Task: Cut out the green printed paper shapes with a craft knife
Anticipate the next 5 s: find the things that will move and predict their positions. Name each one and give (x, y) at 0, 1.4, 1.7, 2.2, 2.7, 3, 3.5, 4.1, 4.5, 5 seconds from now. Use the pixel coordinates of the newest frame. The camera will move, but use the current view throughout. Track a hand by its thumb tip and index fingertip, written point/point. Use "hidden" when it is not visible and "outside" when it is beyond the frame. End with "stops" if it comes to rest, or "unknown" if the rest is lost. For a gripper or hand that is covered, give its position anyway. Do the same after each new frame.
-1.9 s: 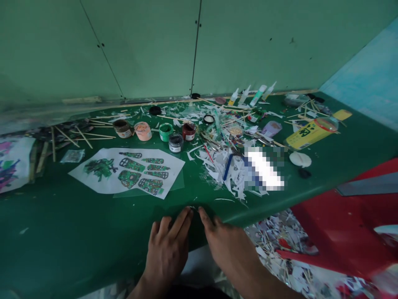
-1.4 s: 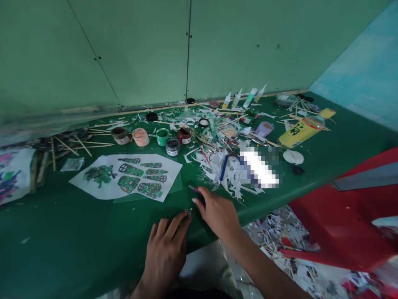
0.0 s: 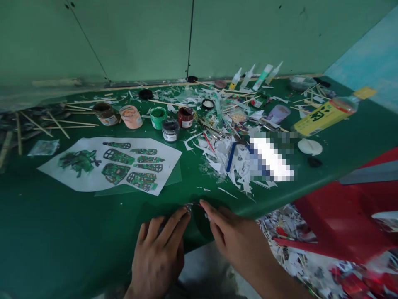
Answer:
pink and black craft knife: (203, 210) (199, 193) (224, 190) (202, 221) (238, 265) (232, 263) (194, 213) (188, 204) (184, 198) (180, 191)
small rounded green printed cutout: (188, 208) (177, 224) (177, 242) (181, 245) outside outside (174, 222) (174, 221) (174, 221) (172, 244)
left hand: (175, 230)/(189, 215) (178, 247)/(186, 228) (172, 258)/(180, 241) (169, 279)/(179, 263) outside outside (168, 230)/(177, 219) (165, 229)/(176, 215) (167, 227)/(176, 214) (164, 260)/(174, 231)
right hand: (215, 218)/(199, 202) (198, 199)/(197, 189) (225, 199)/(217, 185) (184, 248)/(197, 251) outside/(211, 288) outside/(203, 284) (204, 223)/(190, 204) (201, 224)/(184, 203) (215, 239)/(192, 210) (185, 203)/(185, 186)

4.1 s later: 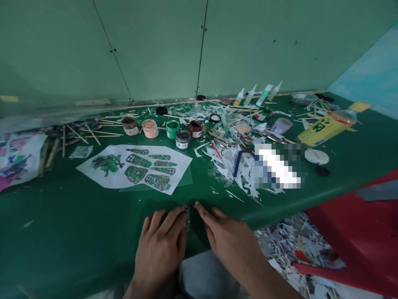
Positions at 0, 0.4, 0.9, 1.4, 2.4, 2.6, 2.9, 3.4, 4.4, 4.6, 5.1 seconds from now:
pink and black craft knife: (199, 203) (196, 198) (192, 191) (221, 204) (205, 214) (204, 213) (204, 212) (203, 212) (242, 231) (214, 192) (208, 203)
small rounded green printed cutout: (186, 218) (186, 218) (184, 240) (190, 217) (197, 210) (198, 210) (198, 209) (198, 210) (201, 215) (199, 215) (200, 221)
left hand: (179, 224)/(188, 212) (180, 222)/(188, 211) (176, 256)/(186, 227) (185, 233)/(184, 212) (186, 229)/(198, 209) (187, 227)/(197, 208) (187, 227)/(196, 209) (187, 227)/(196, 210) (188, 224)/(198, 208) (186, 226)/(198, 216) (198, 230)/(199, 213)
right hand: (211, 223)/(195, 203) (225, 238)/(202, 211) (196, 202)/(196, 187) (224, 210)/(215, 195) (214, 218)/(202, 200) (214, 219)/(201, 201) (214, 219)/(201, 201) (215, 219)/(201, 200) (255, 242)/(234, 221) (216, 208)/(215, 190) (218, 209)/(205, 191)

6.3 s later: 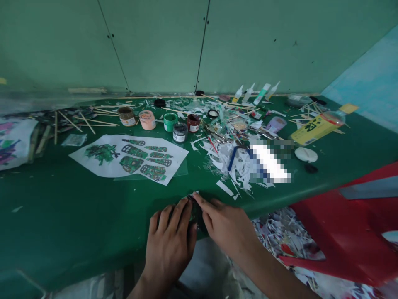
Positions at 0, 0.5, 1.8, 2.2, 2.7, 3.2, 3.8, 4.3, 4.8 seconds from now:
pink and black craft knife: (197, 212) (199, 213) hidden hidden (221, 199) (213, 190) (180, 196) (211, 178) (200, 182)
small rounded green printed cutout: (191, 213) (192, 213) (195, 212) (195, 214) (186, 234) (197, 210) (168, 199) (190, 172) (190, 177)
left hand: (191, 221)/(191, 205) (191, 221)/(191, 204) (188, 220)/(192, 204) (187, 220)/(192, 205) (170, 234)/(192, 230) (154, 182)/(150, 161) (125, 164)/(124, 156) (138, 183)/(145, 182) (150, 196)/(148, 200)
right hand: (205, 210)/(192, 193) (212, 215)/(196, 195) (218, 199)/(196, 194) (230, 195)/(210, 191) (215, 203)/(212, 211) (204, 195)/(197, 194) (184, 201)/(168, 190) (200, 177)/(198, 182) (199, 179)/(193, 178)

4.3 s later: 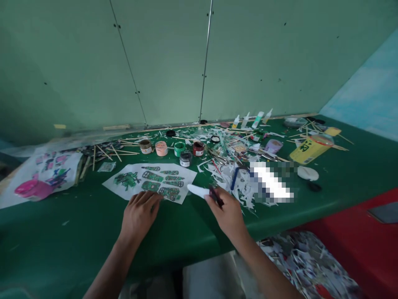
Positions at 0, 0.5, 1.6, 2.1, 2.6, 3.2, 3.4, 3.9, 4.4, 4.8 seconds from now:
pink and black craft knife: (216, 196) (207, 200) (183, 218) (194, 203) (183, 214) (197, 214) (193, 219) (193, 218) (188, 213) (179, 208)
small rounded green printed cutout: (198, 191) (200, 196) (182, 197) (190, 187) (182, 195) (188, 200) (185, 200) (185, 200) (180, 198) (175, 196)
white sheet with green printed shapes: (150, 182) (149, 184) (148, 184) (148, 184) (147, 184) (149, 184) (149, 184) (149, 185) (143, 193) (131, 201)
clear plastic sheet: hidden (167, 189) (166, 195) (166, 195) (165, 196) (164, 199) (163, 199) (164, 200) (159, 200) (154, 195)
left hand: (157, 201)/(163, 200) (167, 212)/(165, 216) (165, 211)/(181, 200) (168, 207)/(177, 199) (166, 211)/(179, 195) (181, 202)/(187, 194) (181, 202)/(185, 189) (179, 202)/(182, 189) (133, 207)/(136, 197) (130, 225)/(132, 218)
right hand: (207, 195)/(206, 200) (207, 197)/(202, 196) (190, 208)/(185, 206) (200, 198)/(190, 193) (190, 206)/(185, 204) (200, 210)/(192, 203) (197, 216)/(189, 209) (196, 216)/(188, 207) (191, 210)/(186, 205) (181, 203)/(185, 206)

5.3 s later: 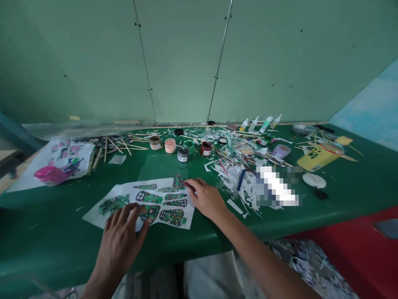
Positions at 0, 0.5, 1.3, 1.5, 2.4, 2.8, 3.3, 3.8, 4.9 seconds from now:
pink and black craft knife: (189, 186) (204, 184) (189, 203) (179, 198) hidden hidden hidden (204, 221) (181, 208)
white sheet with green printed shapes: (141, 205) (153, 203) (161, 203) (160, 204) (160, 204) (160, 205) (161, 205) (162, 205) (165, 222)
left hand: (148, 217)/(146, 213) (168, 214)/(167, 211) (175, 210)/(173, 200) (173, 209)/(172, 195) (174, 208)/(172, 190) (175, 208)/(172, 190) (175, 208)/(172, 190) (175, 207)/(172, 189) (171, 228)/(173, 201)
right hand: (189, 189)/(186, 183) (207, 187)/(203, 180) (195, 209)/(186, 200) (187, 208)/(180, 199) (194, 213)/(182, 200) (199, 220)/(185, 205) (205, 223)/(190, 207) (223, 240)/(202, 218) (188, 208)/(182, 207)

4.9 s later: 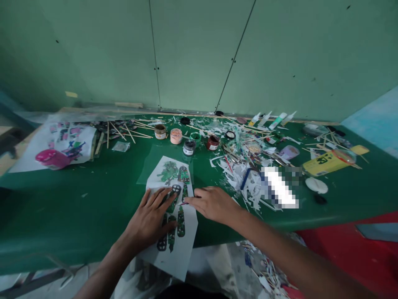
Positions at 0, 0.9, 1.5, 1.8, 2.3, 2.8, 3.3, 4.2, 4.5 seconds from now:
pink and black craft knife: (185, 203) (185, 201) (186, 200) (186, 200) (199, 211) (196, 241) (233, 219) (216, 197) (211, 197)
white sheet with green printed shapes: (168, 214) (169, 215) (169, 214) (168, 214) (169, 211) (166, 208) (153, 179) (142, 173) (142, 173)
white paper strip with one green shape: hidden hidden hidden hidden hidden (190, 229) (221, 214) (214, 215) (211, 211)
left hand: (173, 220)/(177, 195) (174, 220)/(177, 194) (173, 219)/(178, 193) (174, 219)/(178, 194) (175, 218)/(179, 193) (173, 213)/(176, 194) (164, 187)/(159, 180) (187, 200)/(191, 190) (202, 221)/(207, 208)
right hand: (192, 203)/(186, 201) (189, 195)/(183, 198) (191, 191)/(184, 195) (195, 191)/(188, 195) (217, 225)/(203, 211) (201, 237)/(194, 233) (236, 218)/(223, 208) (218, 202)/(212, 192) (219, 200)/(212, 192)

